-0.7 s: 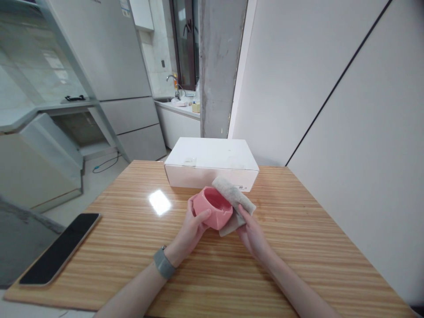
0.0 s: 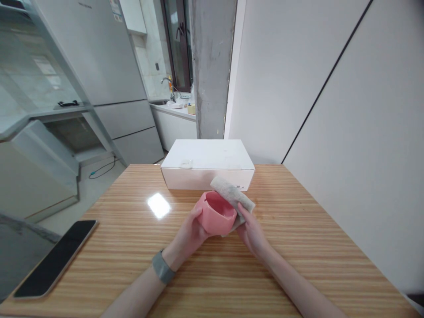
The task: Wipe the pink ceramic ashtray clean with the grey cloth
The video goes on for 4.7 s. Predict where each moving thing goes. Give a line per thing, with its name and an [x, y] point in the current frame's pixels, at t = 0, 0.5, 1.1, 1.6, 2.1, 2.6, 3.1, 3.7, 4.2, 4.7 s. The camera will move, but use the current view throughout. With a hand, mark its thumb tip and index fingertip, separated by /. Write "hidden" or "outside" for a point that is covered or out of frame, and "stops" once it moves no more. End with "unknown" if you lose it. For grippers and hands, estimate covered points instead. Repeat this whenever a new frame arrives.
left hand: [203, 205]/[213, 196] [209, 214]/[207, 196] [204, 202]/[202, 190] [210, 217]/[209, 194] [218, 221]/[200, 192] [200, 201]/[207, 191] [208, 212]/[214, 199] [213, 214]/[200, 190] [209, 209]/[206, 191] [214, 218]/[208, 193]

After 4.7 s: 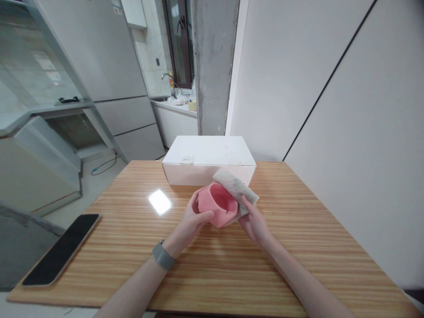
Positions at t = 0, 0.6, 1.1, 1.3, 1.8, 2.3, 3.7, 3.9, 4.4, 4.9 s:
left hand: [215, 213]/[210, 188] [213, 212]/[210, 184] [204, 199]/[208, 190] [205, 198]/[206, 188] [210, 203]/[211, 187] [203, 198]/[208, 185] [205, 203]/[212, 192] [210, 208]/[204, 189] [204, 200]/[198, 183] [209, 208]/[207, 187]

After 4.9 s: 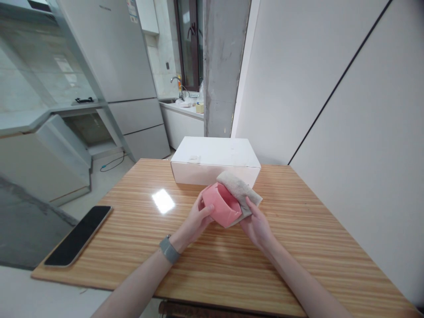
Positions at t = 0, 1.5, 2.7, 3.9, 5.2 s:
pink ceramic ashtray: [221, 205] [223, 204] [221, 200] [211, 191] [222, 198]
left hand: [214, 205]/[212, 186] [218, 214]/[215, 188] [212, 201]/[210, 184] [200, 189]/[210, 185] [209, 195]/[208, 186]

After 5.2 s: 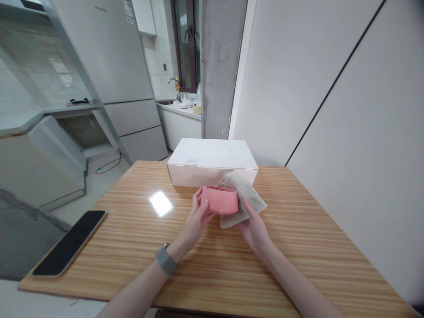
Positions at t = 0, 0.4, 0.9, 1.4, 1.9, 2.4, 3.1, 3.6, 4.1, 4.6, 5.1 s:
left hand: [207, 199]/[205, 188] [218, 213]/[212, 191] [215, 206]/[202, 189] [207, 202]/[205, 187] [213, 207]/[206, 187] [209, 202]/[202, 186] [215, 211]/[207, 190] [213, 206]/[202, 186] [214, 212]/[209, 186] [212, 207]/[203, 188] [205, 199]/[205, 186]

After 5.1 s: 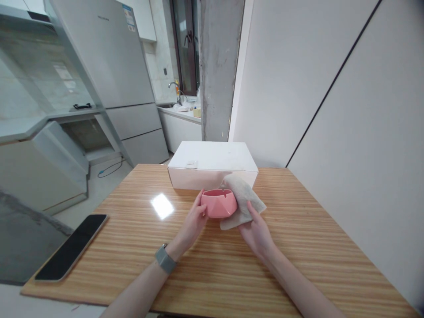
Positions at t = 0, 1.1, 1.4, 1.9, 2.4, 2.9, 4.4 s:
grey cloth: [244, 200] [240, 201] [236, 202] [243, 198] [239, 201] stops
left hand: [206, 202]/[206, 188] [222, 218]/[204, 193] [218, 213]/[200, 192] [215, 212]/[206, 189] [216, 213]/[205, 193] [207, 202]/[209, 191] [213, 206]/[202, 187]
right hand: [247, 199]/[239, 194] [241, 201]/[231, 195] [238, 204]/[230, 196] [245, 199]/[235, 193] [240, 203]/[231, 195] stops

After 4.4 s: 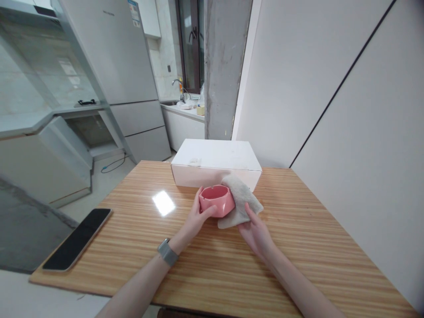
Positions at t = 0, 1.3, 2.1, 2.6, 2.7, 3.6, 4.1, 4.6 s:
pink ceramic ashtray: [217, 201] [217, 201] [222, 207] [222, 209] [221, 207] [223, 206] [218, 205] [218, 202]
left hand: [216, 205]/[204, 185] [222, 211]/[209, 187] [222, 218]/[212, 191] [224, 217]/[211, 189] [222, 214]/[209, 188] [220, 214]/[213, 190] [217, 206]/[207, 195] [206, 197]/[205, 187]
right hand: [245, 200]/[237, 194] [247, 200]/[237, 193] [249, 197]/[239, 192] [247, 197]/[236, 194] [247, 198]/[236, 194] [253, 196]/[242, 191] [246, 200]/[236, 195] [244, 204]/[238, 198]

